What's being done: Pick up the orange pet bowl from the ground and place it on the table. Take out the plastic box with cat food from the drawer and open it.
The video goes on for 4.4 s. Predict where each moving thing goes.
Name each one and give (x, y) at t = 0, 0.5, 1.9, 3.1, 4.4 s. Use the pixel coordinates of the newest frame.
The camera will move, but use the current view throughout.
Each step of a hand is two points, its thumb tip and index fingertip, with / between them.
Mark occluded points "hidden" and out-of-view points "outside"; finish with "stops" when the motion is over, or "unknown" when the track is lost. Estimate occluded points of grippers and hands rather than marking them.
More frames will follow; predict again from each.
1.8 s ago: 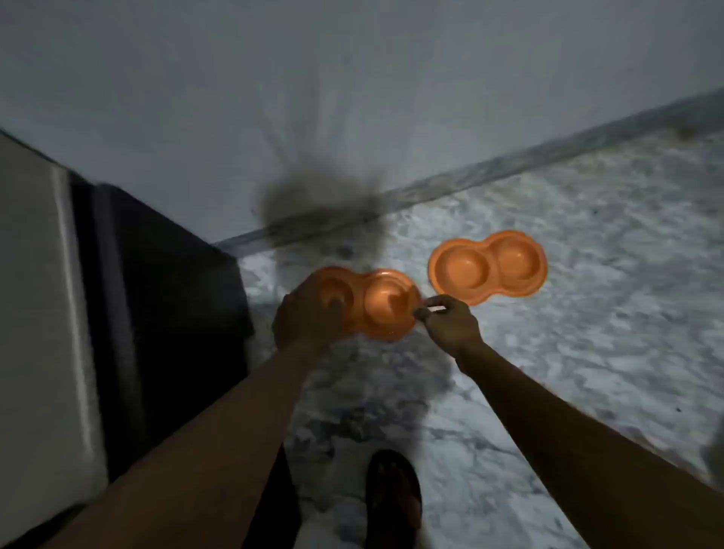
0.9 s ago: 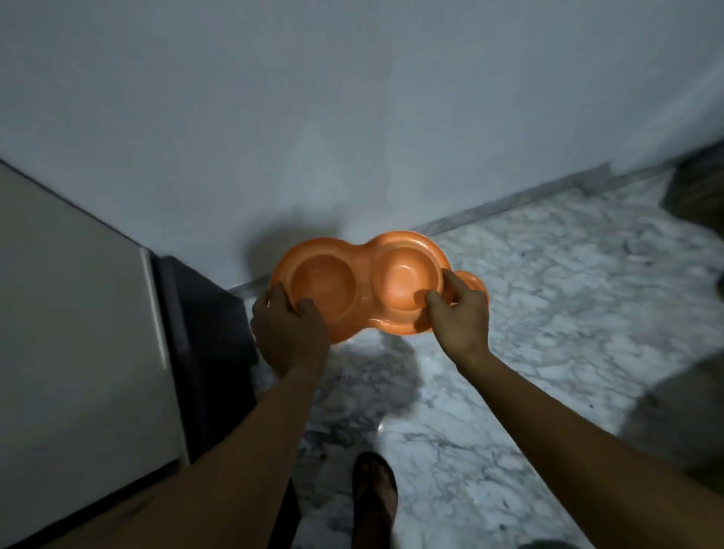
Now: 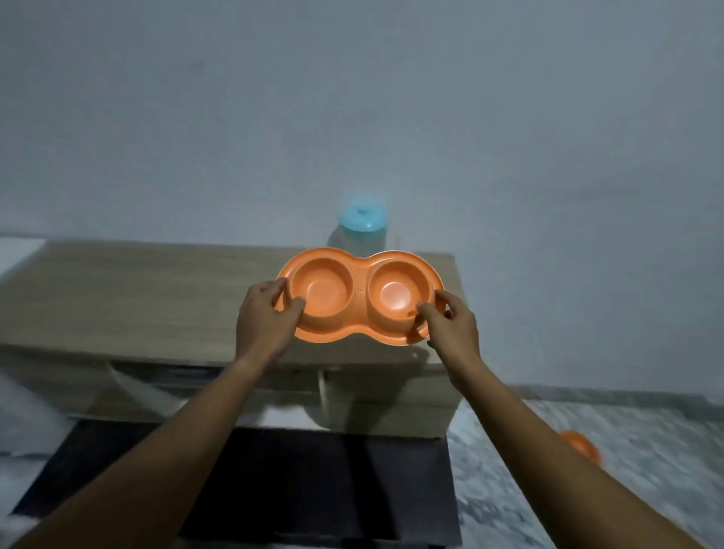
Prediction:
orange double pet bowl: (360, 295) (217, 296) (208, 301) stops
clear plastic cat food box: hidden hidden (167, 378) (109, 403) (91, 298)
clear box lid with blue trim: hidden hidden (167, 373) (103, 390) (81, 283)
left hand: (301, 296)/(286, 279) (160, 291)/(157, 289) (144, 387)/(139, 385) (72, 387)/(78, 402) (77, 275)/(78, 267)
right hand: (420, 299)/(434, 287) (252, 292)/(275, 287) (186, 389)/(197, 386) (144, 402)/(138, 397) (115, 283)/(126, 295)

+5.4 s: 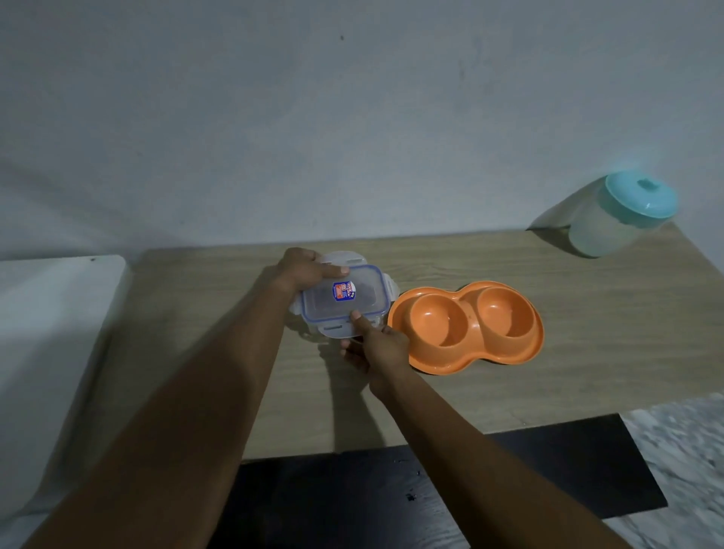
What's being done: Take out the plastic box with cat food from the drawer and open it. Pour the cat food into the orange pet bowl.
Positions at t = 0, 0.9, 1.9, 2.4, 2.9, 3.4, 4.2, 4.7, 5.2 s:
clear plastic cat food box: (344, 310) (342, 305) (437, 303) (521, 294) (511, 291) (502, 292) (498, 291) (503, 290) (476, 255)
clear box lid with blue trim: (344, 294) (334, 385) (329, 389) stops
left hand: (350, 273)/(333, 273) (337, 404)/(330, 382) (401, 306)/(401, 300) (485, 382)/(446, 313) (460, 364)/(425, 306) (459, 362)/(425, 305) (457, 361)/(424, 304) (462, 364)/(424, 305) (470, 351)/(426, 325)
right hand: (350, 314)/(350, 323) (369, 374)/(367, 353) (488, 292)/(467, 290) (552, 284)/(563, 255) (524, 286)/(541, 247) (508, 289)/(526, 246) (506, 288)/(524, 245) (515, 282)/(532, 248) (512, 241)/(509, 240)

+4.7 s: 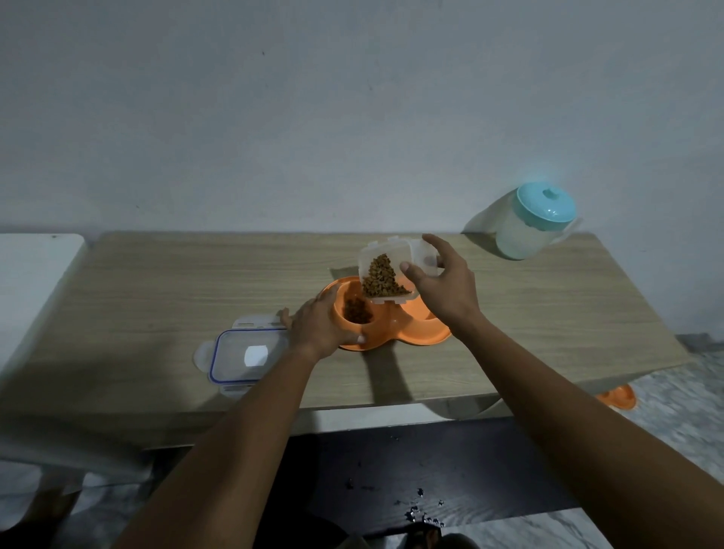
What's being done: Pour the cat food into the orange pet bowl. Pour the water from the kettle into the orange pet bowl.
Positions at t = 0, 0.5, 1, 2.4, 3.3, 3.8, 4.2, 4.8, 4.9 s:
orange double pet bowl: (389, 317) (393, 314) (391, 310) (387, 308) (454, 309) (494, 298) stops
clear plastic cat food box: (398, 269) (392, 246) (344, 246) stops
water pitcher with blue lid: (535, 220) (535, 220) (535, 220) (535, 220) (535, 220) (535, 220) (535, 220) (556, 226) (561, 231)
left hand: (368, 337)/(345, 286) (375, 326)/(346, 305) (372, 322)/(340, 289) (414, 329)/(398, 273) (465, 329)/(423, 273) (508, 316)/(465, 267) (503, 315)/(460, 266) stops
right hand: (404, 261)/(426, 235) (420, 233)/(425, 235) (369, 233)/(367, 241) (492, 238)/(496, 230) (498, 290)/(491, 283) (554, 254)/(547, 255) (574, 198)/(564, 221) (595, 207)/(581, 225) (603, 210)/(588, 229)

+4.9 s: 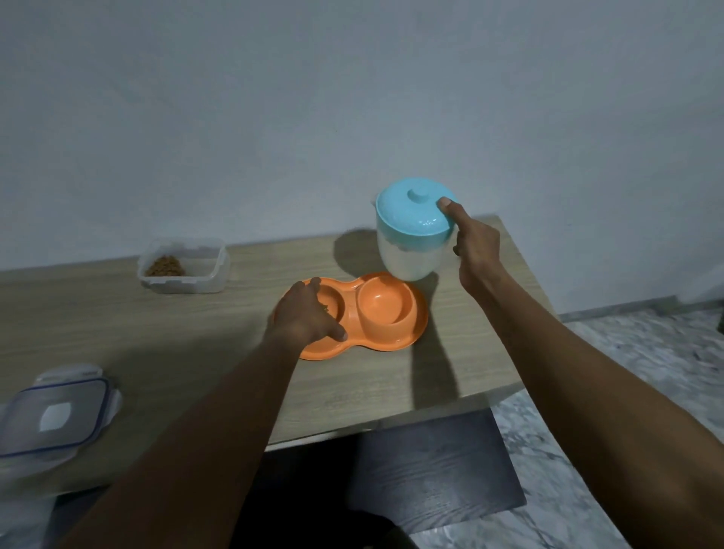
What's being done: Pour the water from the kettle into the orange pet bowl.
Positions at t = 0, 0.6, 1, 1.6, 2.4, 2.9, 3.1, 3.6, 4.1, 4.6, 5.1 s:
orange double pet bowl: (352, 315) (304, 337) stops
water pitcher with blue lid: (414, 228) (398, 284) (393, 307) (400, 310) (405, 312) (407, 311) (407, 310) (410, 309) (377, 252) (317, 226) (312, 232)
left hand: (347, 338)/(314, 278) (297, 367)/(266, 298) (292, 364)/(261, 298) (293, 366)/(261, 301) (293, 365)/(259, 299) (293, 366)/(259, 299) (293, 367)/(260, 299) (293, 368)/(259, 300) (294, 367)/(261, 298) (295, 365)/(260, 298) (298, 361)/(258, 296)
right hand: (441, 202)/(441, 223) (424, 255)/(426, 269) (395, 274)/(419, 297) (398, 281)/(428, 304) (404, 283)/(434, 300) (405, 282)/(436, 304) (405, 279)/(435, 299) (409, 277)/(436, 296) (395, 226)/(405, 245) (328, 198)/(336, 218) (338, 252)/(358, 258)

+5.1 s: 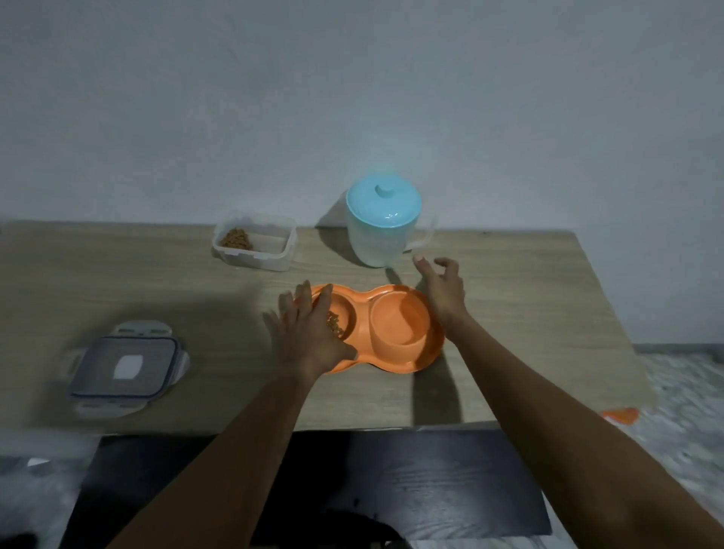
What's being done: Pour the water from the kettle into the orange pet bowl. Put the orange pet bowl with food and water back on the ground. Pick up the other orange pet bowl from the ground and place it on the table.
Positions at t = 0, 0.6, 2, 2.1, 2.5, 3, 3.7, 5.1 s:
orange double pet bowl: (364, 328) (358, 331) outside outside outside (548, 383) (545, 395) (545, 395)
orange double pet bowl: (620, 415) (620, 415) (620, 415) (620, 415) (620, 415) (620, 415) (620, 415) outside
left hand: (360, 354)/(327, 282) (301, 328)/(292, 312) outside outside (694, 377)/(682, 362) (531, 385)/(518, 377) (567, 392)/(554, 380) outside
right hand: (416, 250)/(430, 259) (422, 333)/(431, 333) outside outside outside (569, 390)/(573, 387) (580, 391)/(583, 388) outside

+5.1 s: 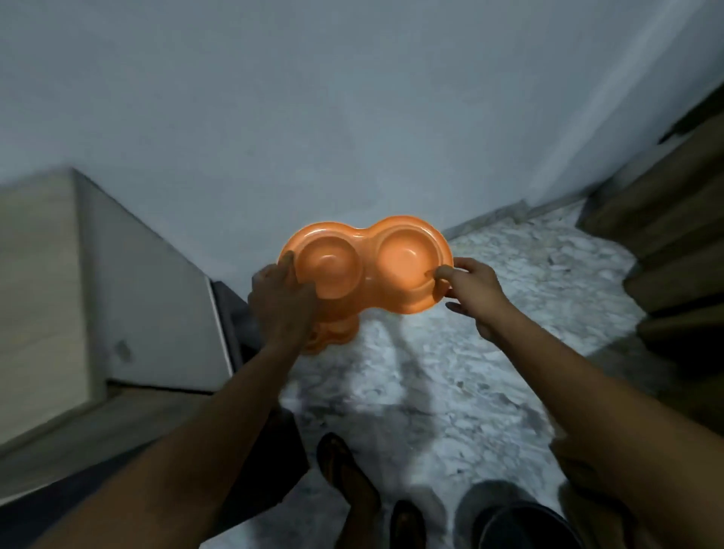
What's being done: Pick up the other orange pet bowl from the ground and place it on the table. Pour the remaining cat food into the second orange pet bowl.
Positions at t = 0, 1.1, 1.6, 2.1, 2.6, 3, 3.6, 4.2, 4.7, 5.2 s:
orange double pet bowl: (366, 268) outside outside outside outside outside outside outside outside outside
right hand: (435, 270)/(440, 263) outside outside outside outside outside outside outside outside outside

